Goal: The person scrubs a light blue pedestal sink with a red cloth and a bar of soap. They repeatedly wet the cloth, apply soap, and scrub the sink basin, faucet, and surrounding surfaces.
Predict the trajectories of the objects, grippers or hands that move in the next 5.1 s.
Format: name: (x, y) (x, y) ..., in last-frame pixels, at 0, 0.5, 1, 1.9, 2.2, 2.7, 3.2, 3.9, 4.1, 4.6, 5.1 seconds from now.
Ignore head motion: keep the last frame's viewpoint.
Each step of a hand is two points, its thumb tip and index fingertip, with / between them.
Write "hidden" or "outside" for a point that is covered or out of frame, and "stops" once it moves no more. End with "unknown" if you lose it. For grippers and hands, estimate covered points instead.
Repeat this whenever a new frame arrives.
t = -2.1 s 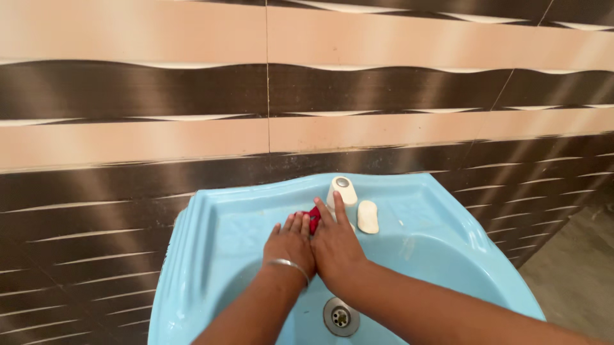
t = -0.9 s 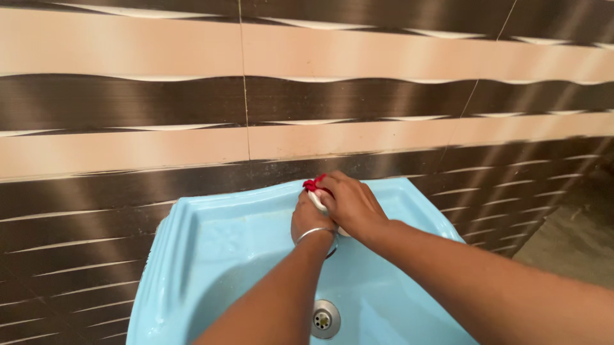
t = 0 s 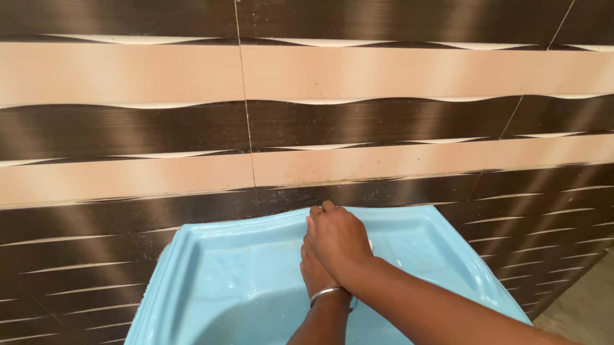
red cloth: (342, 250) (341, 248) (341, 246) (343, 258) (334, 268) (320, 284) (312, 332) (351, 281) (351, 306) (338, 322) (324, 296)
left hand: (352, 244)/(328, 231) (349, 239)/(332, 234) (336, 256)/(317, 235) (328, 298)/(317, 226) (307, 320)/(316, 231) (305, 310)/(314, 230) (307, 281)/(317, 231) (330, 260)/(354, 264) (327, 255)/(349, 278) (328, 269)/(341, 287) (310, 234)/(298, 234)
right hand: (312, 229)/(320, 227) (310, 231)/(316, 227) (305, 229)/(314, 227) (310, 285)/(319, 280) (322, 267)/(327, 276) (324, 249)/(327, 272) (305, 292)/(316, 321) (317, 246)/(338, 227) (322, 248)/(337, 230) (321, 244)/(344, 258) (363, 274)/(346, 246)

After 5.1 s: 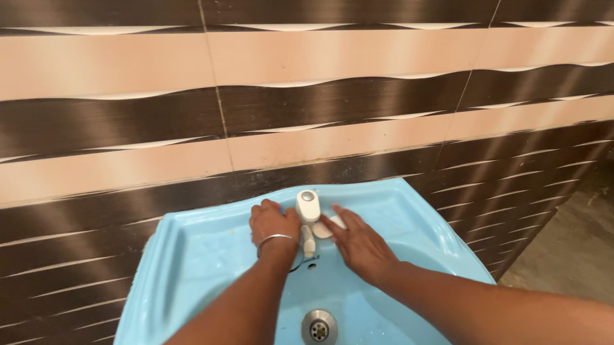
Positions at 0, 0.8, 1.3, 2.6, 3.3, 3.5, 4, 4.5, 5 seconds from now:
red cloth: (307, 265) (285, 230) stops
white bar of soap: (328, 226) (381, 201) (374, 198) hidden (417, 188) (407, 188) (448, 213) (486, 261) (496, 317)
left hand: (289, 208)/(278, 210) (376, 230)/(381, 196) (384, 258)/(357, 210) (415, 238)/(389, 196) (401, 202)/(396, 182) (400, 200)/(393, 180) (431, 230)/(420, 204) (469, 278)/(467, 250) (488, 322)/(475, 291)
right hand: (340, 240)/(323, 217) (379, 209)/(381, 205) (367, 201)/(373, 189) (402, 206)/(392, 194) (415, 191)/(406, 181) (407, 190)/(399, 179) (449, 218)/(438, 202) (486, 264)/(476, 242) (493, 323)/(490, 291)

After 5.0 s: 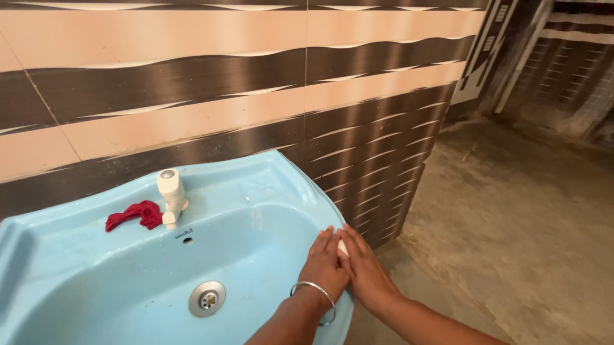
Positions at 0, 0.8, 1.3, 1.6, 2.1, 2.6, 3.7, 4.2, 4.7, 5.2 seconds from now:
white bar of soap: (342, 248) (311, 304) outside outside outside outside hidden hidden hidden hidden
left hand: (342, 255)/(335, 233) outside outside outside outside outside outside (32, 286)/outside (46, 274)/outside (44, 275)/(24, 241)
right hand: (340, 254)/(341, 229) outside outside (305, 344)/(309, 344) outside outside outside outside outside/(13, 252) (41, 247)/(43, 222)

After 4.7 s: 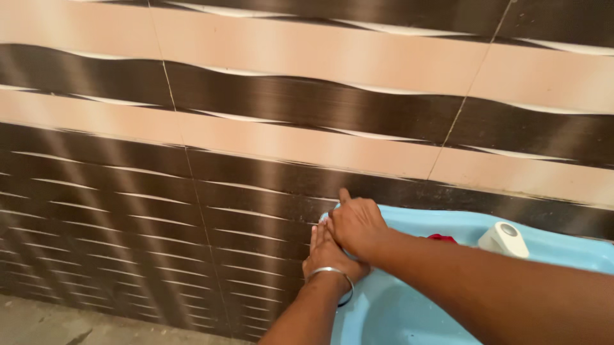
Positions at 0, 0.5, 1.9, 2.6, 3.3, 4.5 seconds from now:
red cloth: (441, 239) (441, 239) (461, 238) (451, 241) (463, 276) (453, 249)
white bar of soap: hidden hidden (500, 244) hidden hidden (408, 243)
left hand: (375, 262)/(325, 213) (367, 259)/(358, 223) (462, 258)/(457, 232) (534, 299)/(470, 239) (457, 259)/(465, 260) (381, 254)/(385, 227)
right hand: (329, 221)/(343, 225) (368, 234)/(371, 213) (489, 250)/(480, 233) (511, 203)/(503, 218) (458, 207)/(465, 237) (468, 277)/(450, 251)

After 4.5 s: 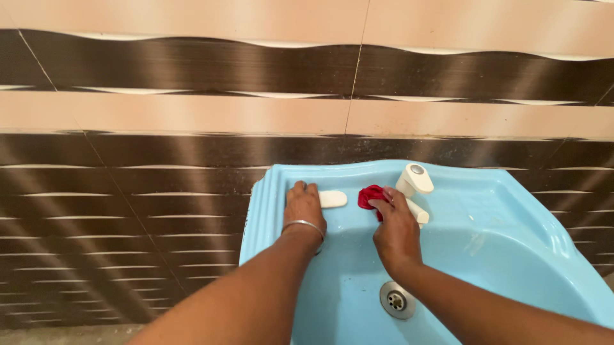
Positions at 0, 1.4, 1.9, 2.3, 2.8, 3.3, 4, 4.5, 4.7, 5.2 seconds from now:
red cloth: (372, 198) (418, 289) hidden hidden hidden (565, 320) outside outside outside outside
left hand: (309, 214)/(312, 188) (424, 327)/(403, 276) outside outside outside (553, 316)/(513, 288) outside outside outside outside
right hand: (386, 222)/(370, 201) (429, 310)/(419, 276) outside outside outside (578, 309)/(558, 294) outside outside outside outside

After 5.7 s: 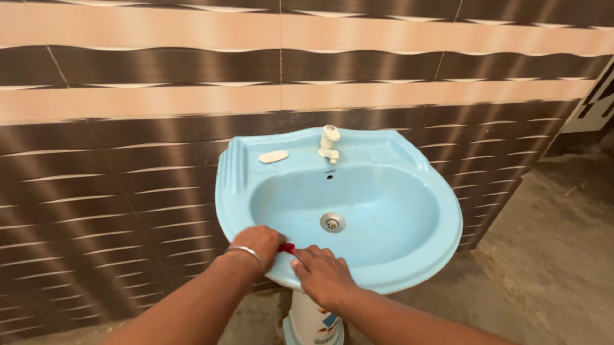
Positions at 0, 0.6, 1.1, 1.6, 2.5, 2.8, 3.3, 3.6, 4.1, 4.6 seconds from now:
red cloth: (286, 248) (297, 251) (307, 254) (280, 245) (377, 266) (310, 263) (268, 239) (247, 221) (240, 198) (234, 214)
left hand: (275, 245)/(277, 248) (364, 274)/(348, 272) (297, 262)/(297, 248) (276, 239)/(270, 234) (363, 268)/(358, 276) (292, 259)/(288, 264) (258, 237)/(253, 226) (247, 227)/(236, 221) (236, 215)/(225, 208) (238, 224)/(236, 226)
right hand: (296, 262)/(296, 253) (367, 269)/(362, 263) (311, 274)/(311, 255) (282, 262)/(283, 253) (384, 282)/(369, 266) (332, 278)/(316, 269) (270, 273)/(264, 244) (253, 276)/(247, 229) (229, 255)/(230, 201) (239, 247)/(232, 213)

